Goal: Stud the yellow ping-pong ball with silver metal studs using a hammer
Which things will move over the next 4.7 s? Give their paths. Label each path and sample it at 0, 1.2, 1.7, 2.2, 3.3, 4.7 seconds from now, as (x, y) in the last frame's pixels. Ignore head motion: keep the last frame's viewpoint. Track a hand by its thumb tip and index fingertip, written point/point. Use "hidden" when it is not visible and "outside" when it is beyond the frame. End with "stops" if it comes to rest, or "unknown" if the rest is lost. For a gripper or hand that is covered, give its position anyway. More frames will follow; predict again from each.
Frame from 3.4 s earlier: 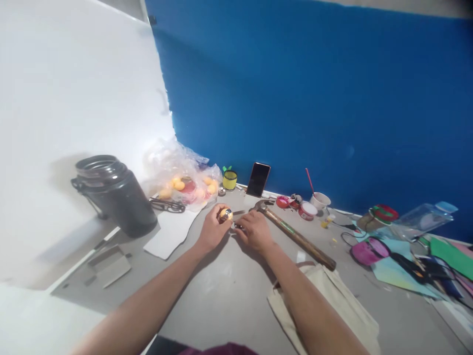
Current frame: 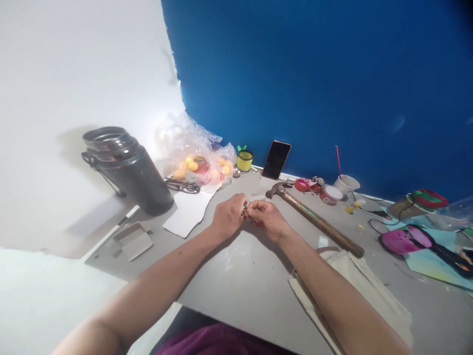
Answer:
yellow ping-pong ball with silver studs: (245, 208) (243, 208) (245, 205) (238, 200) (237, 195) (250, 199)
claw hammer with wooden handle: (312, 217) (312, 217) (312, 217) (314, 219) (306, 201) (314, 220)
left hand: (245, 209)/(245, 208) (242, 210)/(243, 207) (246, 210)/(246, 208) (244, 205)/(242, 196) (242, 202)/(243, 191) (248, 198)/(254, 190)
right hand: (245, 211)/(249, 212) (245, 210)/(248, 210) (253, 202)/(256, 205) (286, 197)/(290, 196) (281, 187)/(281, 180) (278, 196)/(283, 194)

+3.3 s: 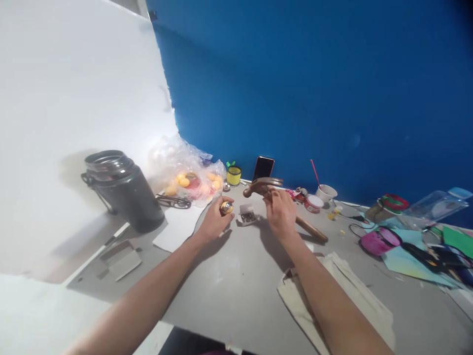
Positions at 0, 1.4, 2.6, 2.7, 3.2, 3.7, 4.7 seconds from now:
yellow ping-pong ball with silver studs: (226, 208) (238, 211) (239, 217) stops
claw hammer with wooden handle: (288, 210) (301, 228) stops
left hand: (231, 215)/(232, 204) (235, 209)/(241, 203) (240, 208)/(244, 211) (239, 207)/(243, 210) (238, 207)/(244, 210) (241, 209)/(246, 210) (243, 211)/(245, 209)
right hand: (266, 199)/(267, 192) (266, 207)/(271, 205) stops

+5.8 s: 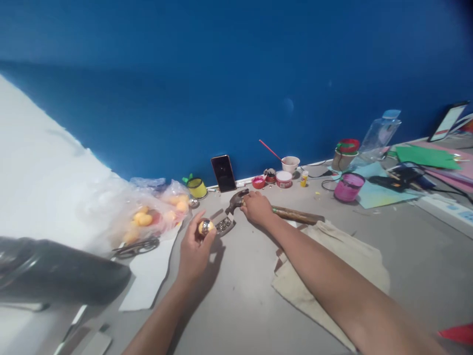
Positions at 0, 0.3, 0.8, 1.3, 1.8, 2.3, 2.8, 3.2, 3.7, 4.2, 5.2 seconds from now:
yellow ping-pong ball with silver studs: (206, 228) (208, 232) (206, 227) (210, 221) (194, 220) (206, 224) (209, 225) (208, 225) (207, 226) (199, 232) (204, 240)
left hand: (214, 227)/(207, 215) (214, 232)/(210, 223) (212, 231)/(201, 216) (209, 226)/(206, 219) (196, 218)/(190, 215) (210, 222)/(206, 222) (215, 223)/(210, 223) (215, 224)/(209, 223) (212, 224)/(207, 223) (204, 224)/(202, 226) (214, 228)/(209, 237)
right hand: (241, 207)/(244, 201) (242, 208)/(245, 201) (208, 236)/(204, 221) (212, 224)/(204, 220) (227, 206)/(224, 210) (216, 231)/(220, 227) (219, 230)/(220, 229) (221, 229)/(221, 230) (220, 225)/(220, 223) (220, 220)/(222, 219) (209, 227)/(203, 227)

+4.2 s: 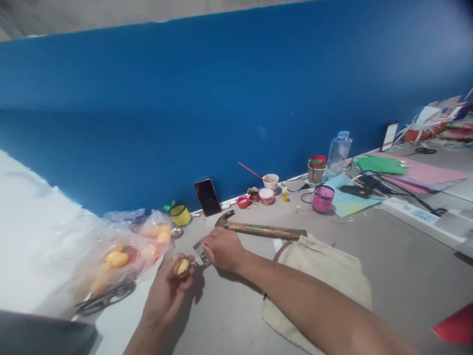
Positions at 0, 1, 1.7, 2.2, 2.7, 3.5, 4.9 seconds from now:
yellow ping-pong ball with silver studs: (182, 267) (187, 276) (191, 260) (184, 261) (189, 258) (192, 258) (190, 267)
small silver metal stud: hidden hidden hidden (204, 240) (201, 245) (202, 246) (194, 264)
left hand: (187, 256)/(185, 258) (197, 260)/(193, 271) (188, 260)/(193, 250) (196, 262)/(188, 250) (198, 263)/(189, 247) (198, 260)/(192, 250) (200, 268)/(196, 260)
right hand: (205, 248)/(208, 247) (192, 259)/(186, 260) (204, 238)/(207, 239) (201, 241)/(205, 239) (199, 247)/(204, 244) (203, 249)/(206, 247) (193, 269)/(197, 268)

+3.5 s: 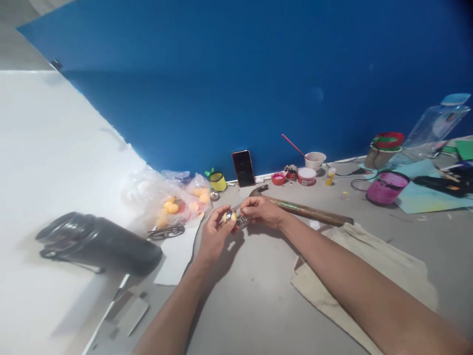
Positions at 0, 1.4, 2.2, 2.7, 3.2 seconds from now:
yellow ping-pong ball with silver studs: (230, 217) (227, 224) (226, 225) (226, 228) (223, 227)
small silver metal stud: (240, 209) (231, 222) (229, 225) (228, 227) hidden
left hand: (236, 219)/(229, 211) (235, 227)/(232, 219) (234, 227)/(232, 226) (233, 228)/(230, 229) (231, 229)/(227, 226)
right hand: (242, 211)/(242, 211) (231, 226)/(233, 226) (230, 228)/(232, 228) stops

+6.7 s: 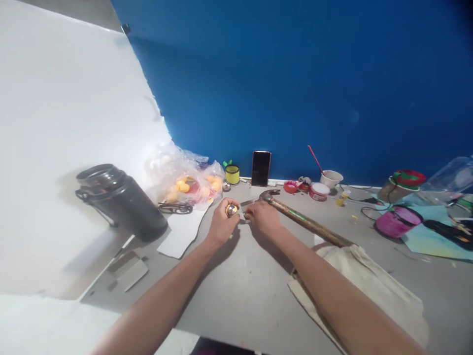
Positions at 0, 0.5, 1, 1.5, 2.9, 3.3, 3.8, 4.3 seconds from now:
right hand: (249, 214)/(248, 217) (250, 211)/(247, 213) (252, 211)/(246, 209) (250, 214)/(248, 218) (247, 213)/(243, 213) (246, 205)/(246, 202) (241, 210)/(244, 206) (242, 211)/(243, 209)

